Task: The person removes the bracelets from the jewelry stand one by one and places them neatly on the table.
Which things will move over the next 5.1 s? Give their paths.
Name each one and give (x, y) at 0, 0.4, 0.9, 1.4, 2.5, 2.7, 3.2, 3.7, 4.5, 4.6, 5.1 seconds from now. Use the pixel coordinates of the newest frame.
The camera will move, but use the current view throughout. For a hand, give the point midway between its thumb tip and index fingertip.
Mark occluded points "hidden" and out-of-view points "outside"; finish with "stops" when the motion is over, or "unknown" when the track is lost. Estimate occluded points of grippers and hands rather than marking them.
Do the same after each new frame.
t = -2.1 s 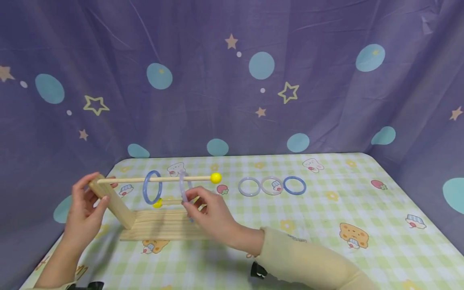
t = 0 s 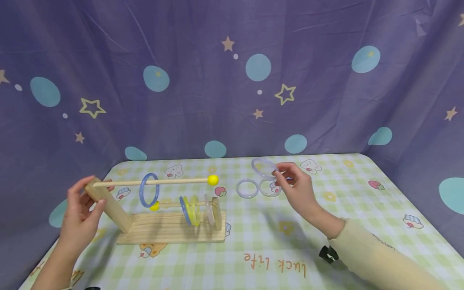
pale lavender bangle: (266, 168) (286, 174) (307, 171) (316, 178) (320, 186) (319, 186) stops
right hand: (269, 171) (290, 170) (309, 165) (316, 169) (317, 178) (316, 180) (312, 179) (312, 175) (276, 178) (270, 181) (241, 196)

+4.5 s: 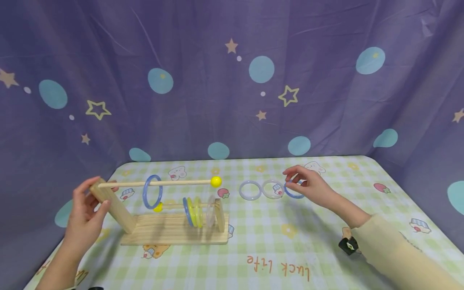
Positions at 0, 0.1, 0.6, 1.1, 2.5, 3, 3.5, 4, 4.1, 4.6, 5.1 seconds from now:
blue bangle: (152, 192) (152, 192) (152, 192) (152, 192) (152, 192) (160, 193) (180, 193) (189, 192) (192, 192) (203, 191) (209, 189)
right hand: (279, 180) (273, 182) (244, 198) (217, 207) (143, 210) (153, 207) (169, 205) (183, 203) (185, 203) (196, 204) (207, 199)

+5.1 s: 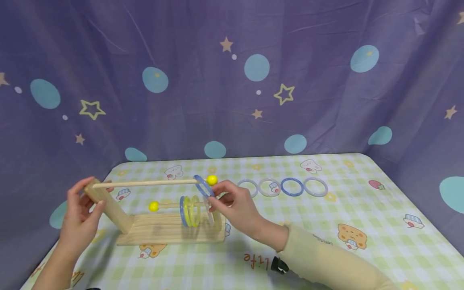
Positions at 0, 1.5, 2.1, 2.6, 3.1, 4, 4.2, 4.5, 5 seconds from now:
blue bangle: (205, 188) (261, 167) (296, 175) (325, 176) (343, 185) (343, 194) (344, 192) (342, 188) (340, 187)
right hand: (203, 198) (264, 168) (298, 169) (325, 169) (341, 177) (338, 187) (338, 186) (336, 182) (335, 180)

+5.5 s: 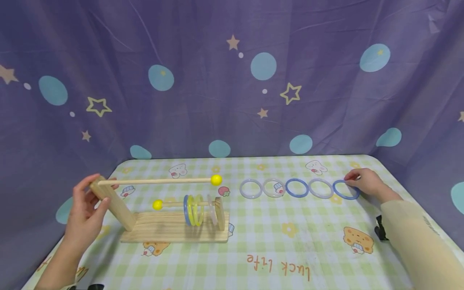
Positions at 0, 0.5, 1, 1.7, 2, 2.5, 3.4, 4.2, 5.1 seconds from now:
blue bangle: (187, 210) (187, 210) (187, 210) (187, 210) (187, 210) (187, 210) (187, 210) (185, 209) (169, 213)
yellow bangle: (191, 210) (191, 210) (191, 210) (191, 210) (191, 210) (191, 210) (191, 210) (189, 210) (177, 209)
right hand: (341, 181) (326, 174) (291, 183) (247, 211) (226, 224) (197, 237) (185, 232) (170, 228) (156, 225)

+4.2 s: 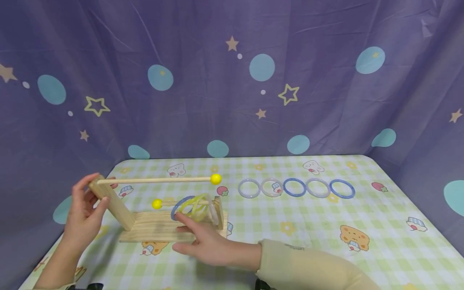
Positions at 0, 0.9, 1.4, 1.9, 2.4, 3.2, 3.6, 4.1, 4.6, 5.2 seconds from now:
blue bangle: (184, 208) (168, 212) (165, 213) (153, 213) (156, 223) (215, 227) (243, 209) (253, 207) (252, 205) (252, 212)
yellow bangle: (189, 209) (178, 208) stops
right hand: (169, 227) (156, 225) (153, 222) (148, 222) (156, 230) (219, 226) (245, 209) (253, 204) (253, 198) (254, 205)

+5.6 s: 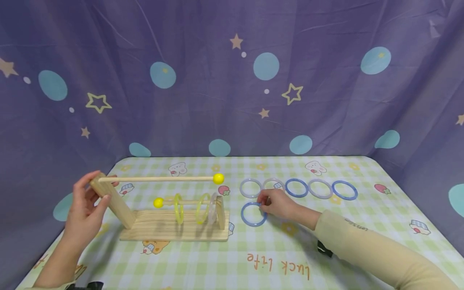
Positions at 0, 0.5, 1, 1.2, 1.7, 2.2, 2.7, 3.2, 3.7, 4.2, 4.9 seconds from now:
right hand: (254, 206) (252, 203) (252, 202) (253, 201) (252, 202) (237, 216) (212, 229) (188, 236) (171, 235) (179, 228) (176, 226)

